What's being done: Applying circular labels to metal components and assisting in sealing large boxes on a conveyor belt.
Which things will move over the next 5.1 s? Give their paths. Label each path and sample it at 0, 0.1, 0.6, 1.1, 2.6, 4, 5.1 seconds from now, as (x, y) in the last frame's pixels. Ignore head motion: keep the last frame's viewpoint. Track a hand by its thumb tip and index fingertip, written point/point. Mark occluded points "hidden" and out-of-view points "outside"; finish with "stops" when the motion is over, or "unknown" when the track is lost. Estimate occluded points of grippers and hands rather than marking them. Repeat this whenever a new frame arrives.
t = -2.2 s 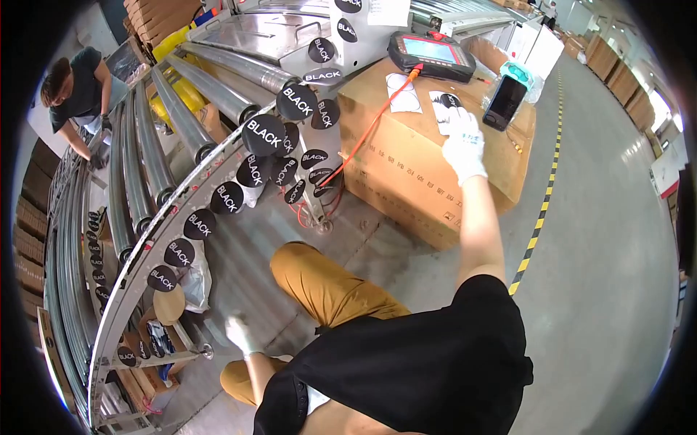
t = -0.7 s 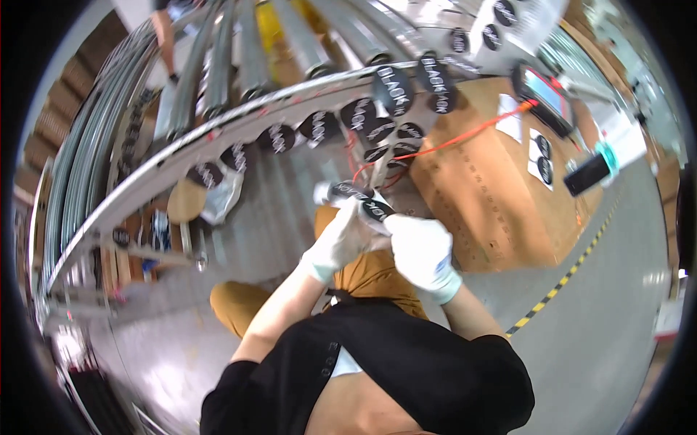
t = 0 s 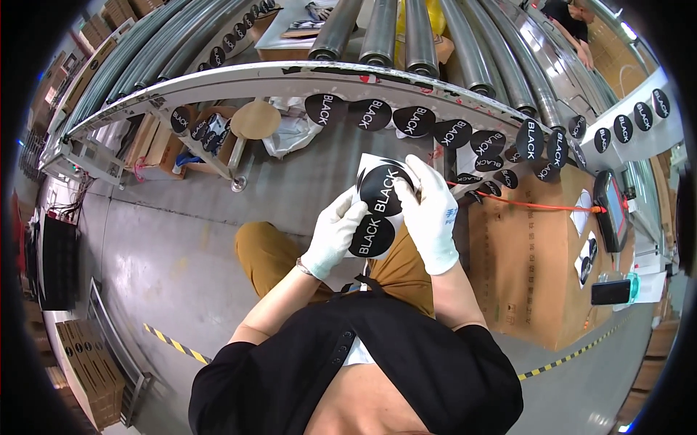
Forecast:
white label backing sheet: (377, 208) (373, 208) (366, 203) (360, 213) (361, 202) (375, 211) (351, 204)
white label backing sheet: hidden hidden hidden (368, 160) (357, 156) (330, 180) hidden
round BLACK label: (386, 189) (382, 190) (375, 188) (382, 191) (408, 178) (497, 121) (497, 121)
round BLACK label: (370, 235) (367, 236) (361, 230) (355, 227) (361, 200) (373, 240) (348, 221)
round BLACK label: hidden hidden hidden (371, 157) (355, 153) (326, 154) hidden
left hand: (365, 204)/(367, 183) (358, 202)/(355, 173) (352, 209)/(346, 166) (351, 175)/(360, 176) (352, 163)/(368, 166) (322, 169)/(335, 177) (338, 199)/(351, 199)
right hand: (400, 183)/(412, 160) (399, 182)/(408, 161) (394, 184)/(401, 167) (413, 188)/(413, 182) (425, 180)/(441, 166) (393, 182)/(392, 177) (356, 218)/(352, 194)

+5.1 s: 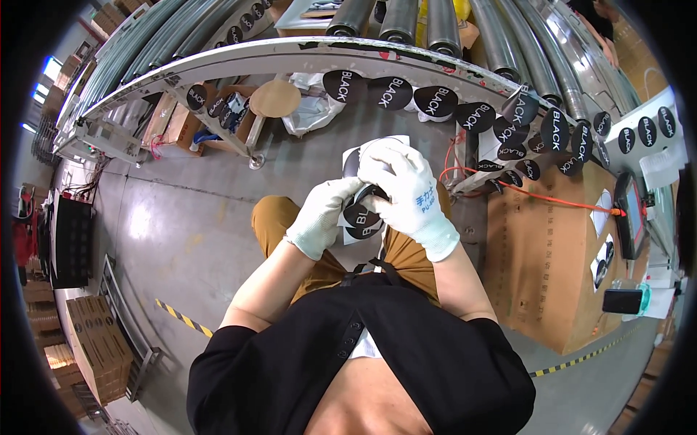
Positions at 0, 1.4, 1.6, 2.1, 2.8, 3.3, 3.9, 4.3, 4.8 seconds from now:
white label backing sheet: (368, 183) (381, 179) (414, 180) (586, 230) (598, 224) stops
white label backing sheet: hidden (351, 170) (377, 186) (404, 203) (421, 202) (374, 198) (343, 212) (343, 212) (336, 208)
round BLACK label: (363, 199) (481, 82) stops
round BLACK label: hidden hidden (387, 160) (418, 182) (438, 182) (379, 187) (349, 188) (353, 181) (343, 179)
round BLACK label: hidden hidden (381, 217) (400, 227) (410, 225) (370, 215) hidden hidden hidden
left hand: (355, 177)/(368, 178) (360, 177)/(362, 180) (378, 187)/(378, 192) (400, 201)/(402, 205) (413, 205)/(423, 201) (357, 162)/(360, 167) (353, 169)/(358, 173) (348, 165)/(353, 173) (341, 165)/(344, 174)
right hand: (373, 198)/(369, 172) (432, 165)/(424, 162) (432, 201)/(429, 202) (589, 237)/(589, 240) (477, 191)/(485, 165) (398, 177)/(389, 162) (365, 187)/(361, 170) (365, 183)/(359, 162) (360, 183)/(354, 170)

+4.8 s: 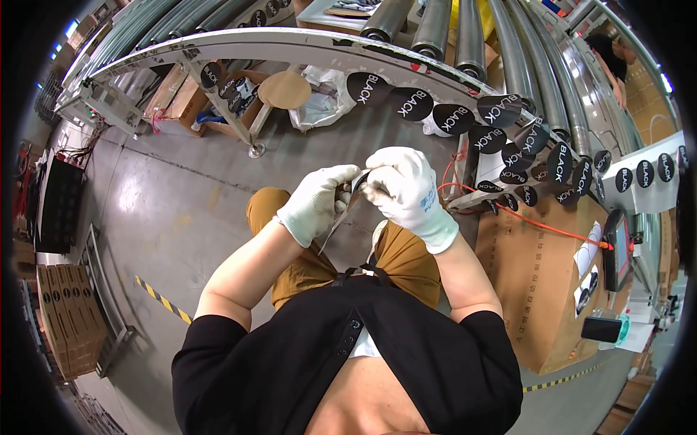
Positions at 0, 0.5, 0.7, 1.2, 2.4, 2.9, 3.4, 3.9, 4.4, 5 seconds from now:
white label backing sheet: (344, 209) (342, 215) (345, 220) (317, 191) (358, 188) (342, 183) (348, 179) (301, 165) (316, 169) (354, 182)
round BLACK label: (358, 182) (352, 196) (355, 200) (447, 99) (450, 79) stops
round BLACK label: hidden hidden (340, 239) (323, 211) (355, 215) (336, 196) (338, 205) (383, 105) (398, 62) (403, 61)
left hand: (354, 166)/(356, 176) (347, 168)/(351, 176) (342, 162)/(349, 169) (294, 155)/(290, 165) (333, 172)/(333, 185) (332, 169)/(340, 173) (335, 173)/(344, 178) (277, 160)/(292, 155) (289, 163)/(303, 160) (337, 173)/(338, 184)
right hand: (372, 188)/(370, 174) (368, 187)/(366, 180) (373, 184)/(370, 176) (458, 105)/(459, 100) (372, 150)/(379, 135) (356, 195)/(349, 172) (356, 198)/(355, 189) (395, 118)/(401, 116) (422, 64)/(404, 71) (375, 152)/(384, 128)

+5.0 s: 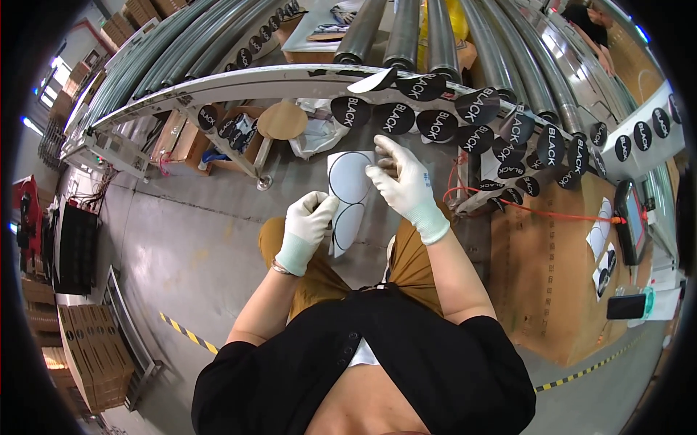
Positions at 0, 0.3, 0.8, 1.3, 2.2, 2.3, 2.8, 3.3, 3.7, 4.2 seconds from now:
white label backing sheet: (348, 202) (374, 205) (408, 205) (584, 216) (596, 230) stops
white label backing sheet: hidden hidden hidden (414, 239) (413, 222) (421, 217) (383, 226) (352, 207) (344, 205) (326, 236)
round BLACK label: hidden hidden hidden (439, 221) (434, 200) (440, 196) (386, 208) (350, 203) (337, 203) (318, 219)
round BLACK label: hidden hidden hidden (400, 259) (404, 245) (411, 240) (387, 250) hidden hidden hidden
left hand: (334, 196)/(337, 207) (358, 203)/(355, 210) (378, 202)/(375, 209) (400, 220)/(401, 223) (401, 207)/(398, 210) (403, 205)/(399, 211) (361, 176)/(365, 188) (328, 181)/(334, 191) (314, 180)/(318, 190) (327, 195)/(337, 196)
right hand: (367, 171)/(373, 146) (388, 173)/(393, 146) (428, 190)/(432, 183) (580, 251)/(577, 251) (586, 239)/(584, 243) (558, 236)/(552, 234) (392, 205)/(391, 176) (365, 200)/(368, 169) (356, 196)/(357, 164) (344, 207)/(326, 191)

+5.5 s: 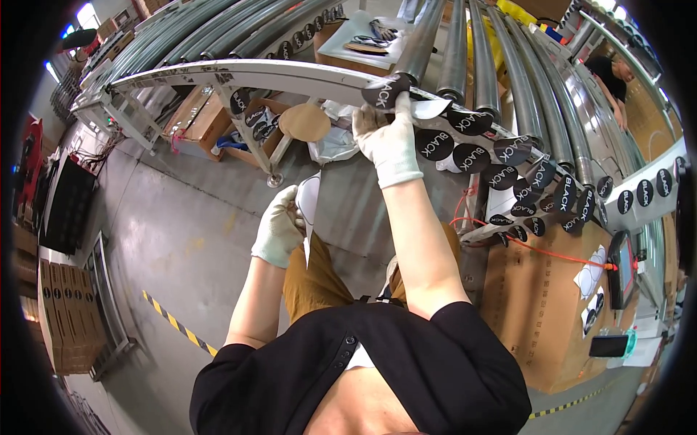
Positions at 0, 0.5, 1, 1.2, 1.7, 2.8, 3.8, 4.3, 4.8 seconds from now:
white label backing sheet: (308, 215) (332, 214) (335, 205) (337, 210) (331, 201) (342, 180) (360, 181) (524, 241) (578, 281)
round BLACK label: hidden (334, 239) (331, 224) (334, 224) (339, 223) (300, 94) hidden hidden hidden
left hand: (292, 184)/(297, 189) (302, 172)/(322, 174) (323, 187)/(331, 190) (330, 190)/(337, 194) (312, 185)/(316, 191) (334, 172)/(339, 179) (348, 171)/(351, 177) (364, 230)/(365, 238) (340, 227)/(342, 238)
right hand: (402, 94)/(380, 106) (346, 203)/(342, 199) (348, 224)/(336, 199) (349, 222)/(341, 203) (344, 207)/(346, 197) (298, 83)/(287, 97) (376, 175)/(361, 185) (517, 255)/(519, 247) (577, 288)/(576, 285)

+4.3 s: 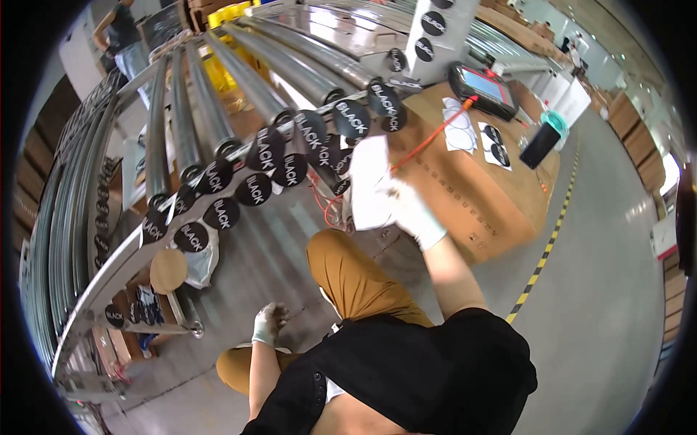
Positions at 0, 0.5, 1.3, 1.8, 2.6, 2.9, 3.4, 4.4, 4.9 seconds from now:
white label backing sheet: (370, 183) (460, 141) (464, 133) (465, 122) (458, 123) stops
left hand: (273, 302)/(280, 304) (261, 315)/(271, 319) (261, 321)/(269, 323) (265, 321)/(273, 322) (304, 315)/(309, 318) (311, 300)/(317, 302) (308, 305)/(311, 308) (312, 306)/(315, 308) (305, 302)/(312, 306)
right hand: (378, 198)/(373, 190) (465, 145)/(463, 144) (459, 153)/(461, 146) (461, 139)/(465, 127) (301, 300)/(299, 304) (313, 300)/(311, 304) (308, 284)/(306, 290) (305, 302)/(306, 307) (308, 300)/(307, 303)

